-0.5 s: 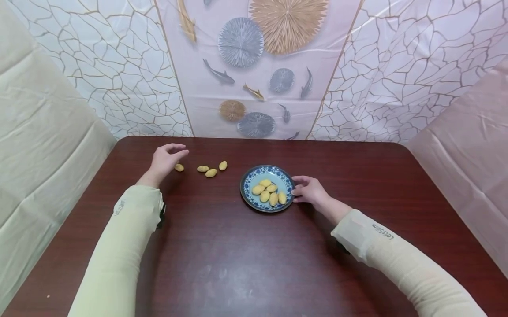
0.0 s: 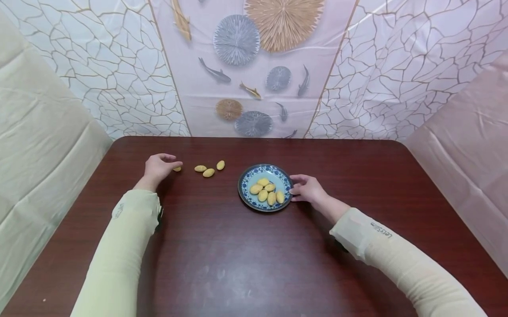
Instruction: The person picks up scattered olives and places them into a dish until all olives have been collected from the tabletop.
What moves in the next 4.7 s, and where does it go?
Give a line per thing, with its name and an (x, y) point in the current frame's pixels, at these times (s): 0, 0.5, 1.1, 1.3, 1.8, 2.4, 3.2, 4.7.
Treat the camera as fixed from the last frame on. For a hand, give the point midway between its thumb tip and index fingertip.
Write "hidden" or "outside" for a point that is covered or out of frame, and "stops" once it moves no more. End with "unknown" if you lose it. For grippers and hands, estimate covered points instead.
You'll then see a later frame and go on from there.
yellow olive: (177, 167) (175, 166) (177, 161) (183, 159) (200, 155) (215, 156) (244, 165) (255, 178)
left hand: (184, 161) (185, 166) (185, 160) (191, 158) (208, 153) (223, 155) (251, 165) (258, 170)

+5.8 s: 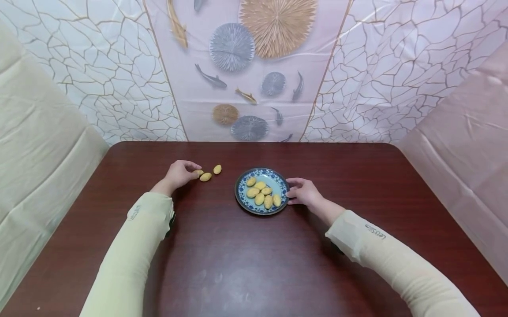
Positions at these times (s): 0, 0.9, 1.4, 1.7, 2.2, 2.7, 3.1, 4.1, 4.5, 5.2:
yellow olive: (199, 173) (198, 170) (203, 166) (208, 164) (218, 162) (232, 164) (245, 167) (263, 178) stops
left hand: (206, 171) (206, 169) (210, 167) (215, 165) (224, 163) (239, 165) (251, 167) (270, 177) (270, 177) (246, 160)

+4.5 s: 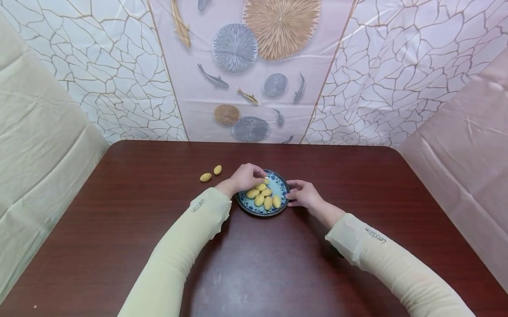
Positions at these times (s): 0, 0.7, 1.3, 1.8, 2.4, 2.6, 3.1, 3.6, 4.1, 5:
yellow olive: (206, 177) (206, 177) (206, 177) (206, 176) (206, 177) (206, 178) (212, 171) (226, 165) (247, 166) (271, 181)
left hand: (271, 178) (247, 160) (220, 165) (210, 176) (212, 177) (213, 177) (218, 171) (232, 164) (252, 165) (276, 181)

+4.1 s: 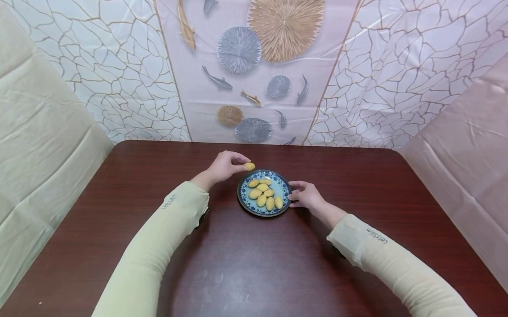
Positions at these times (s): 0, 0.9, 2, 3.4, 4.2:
yellow olive: (249, 166) (273, 182) (274, 187) stops
left hand: (254, 165) (278, 181) (265, 168) (227, 168) (230, 168)

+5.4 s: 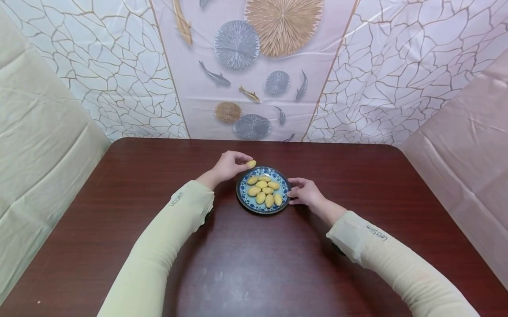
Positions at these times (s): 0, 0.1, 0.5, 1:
yellow olive: (251, 164) (253, 164) (265, 167) (273, 173)
left hand: (258, 163) (259, 163) (269, 165) (279, 171)

